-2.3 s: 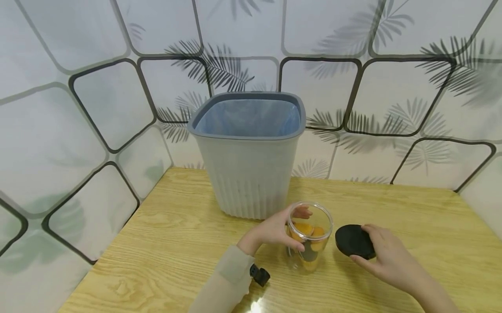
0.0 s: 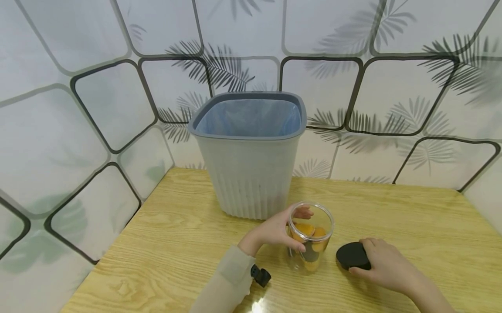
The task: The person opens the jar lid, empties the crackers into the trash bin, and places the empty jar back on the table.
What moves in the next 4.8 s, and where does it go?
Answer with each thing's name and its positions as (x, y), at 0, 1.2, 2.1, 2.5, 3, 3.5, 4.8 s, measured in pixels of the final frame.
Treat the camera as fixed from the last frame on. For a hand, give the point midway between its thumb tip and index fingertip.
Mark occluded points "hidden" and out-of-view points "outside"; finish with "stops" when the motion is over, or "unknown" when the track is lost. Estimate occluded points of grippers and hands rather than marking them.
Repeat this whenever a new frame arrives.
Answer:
right hand: (352, 255) (356, 263) (358, 267) (355, 257) (353, 240) (354, 227) (354, 182)

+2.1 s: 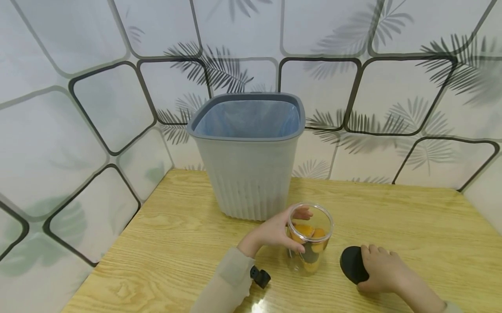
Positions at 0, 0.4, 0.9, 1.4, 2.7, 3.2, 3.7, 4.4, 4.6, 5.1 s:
right hand: (358, 267) (355, 258) (353, 240) (354, 228) (353, 182) (337, 154) (319, 131) (304, 120) (301, 120) (297, 129)

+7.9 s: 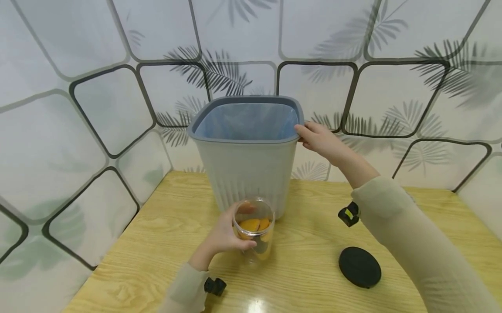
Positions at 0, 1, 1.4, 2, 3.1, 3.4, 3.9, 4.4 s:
clear plastic jar: (255, 230) (208, 219) (187, 199) (156, 168) (168, 117) (172, 112) (179, 106) (182, 106)
bunch of orange and dark crackers: (256, 237) (211, 223) (190, 205) (161, 175) (165, 125) (168, 120) (162, 113) (163, 108)
left hand: (256, 222) (207, 210) (185, 193) (158, 162) (176, 113) (186, 109) (201, 105) (207, 108)

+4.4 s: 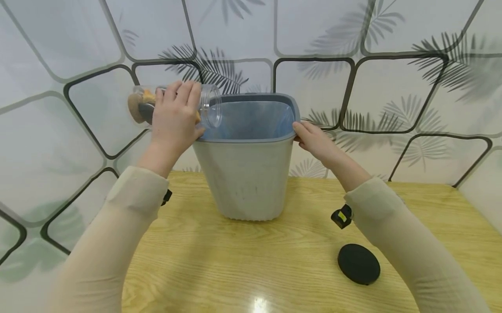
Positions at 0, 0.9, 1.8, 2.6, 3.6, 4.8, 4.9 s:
clear plastic jar: (176, 105) (182, 103) (187, 95) (192, 90) (209, 93) (215, 92) (217, 92)
bunch of orange and dark crackers: (157, 108) (172, 106) (194, 111) (196, 111) (208, 110) (212, 107) (212, 105)
left hand: (202, 107) (211, 110) (215, 104) (221, 110) (230, 120) (235, 118) (235, 118)

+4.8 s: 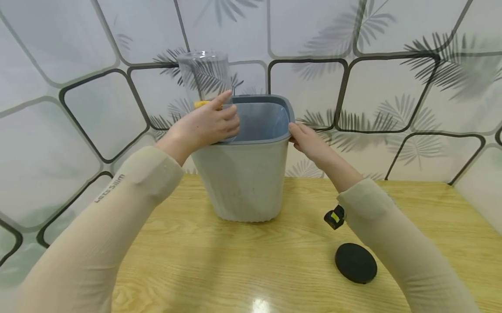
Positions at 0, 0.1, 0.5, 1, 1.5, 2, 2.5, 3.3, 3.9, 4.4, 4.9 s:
clear plastic jar: (209, 95) (211, 95) (215, 92) (208, 87) (185, 89) (180, 100) (173, 97) (160, 100) (182, 81) (191, 83) (170, 89)
bunch of orange and dark crackers: (206, 110) (207, 108) (213, 127) (211, 127) (213, 121) (213, 108) (196, 99) (173, 102) (218, 131) hidden hidden
left hand: (230, 120) (230, 120) (228, 118) (225, 111) (215, 101) (210, 106) (189, 92) (169, 88) (207, 102) (211, 109) (200, 102)

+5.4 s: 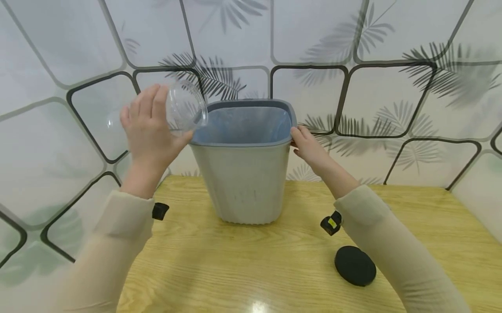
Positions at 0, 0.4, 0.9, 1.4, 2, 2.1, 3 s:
clear plastic jar: (163, 113) (169, 143) (177, 172) (196, 198) (227, 215) (234, 219) (274, 234)
left hand: (182, 110) (174, 139) (181, 166) (199, 192) (228, 212) (235, 215) (274, 224)

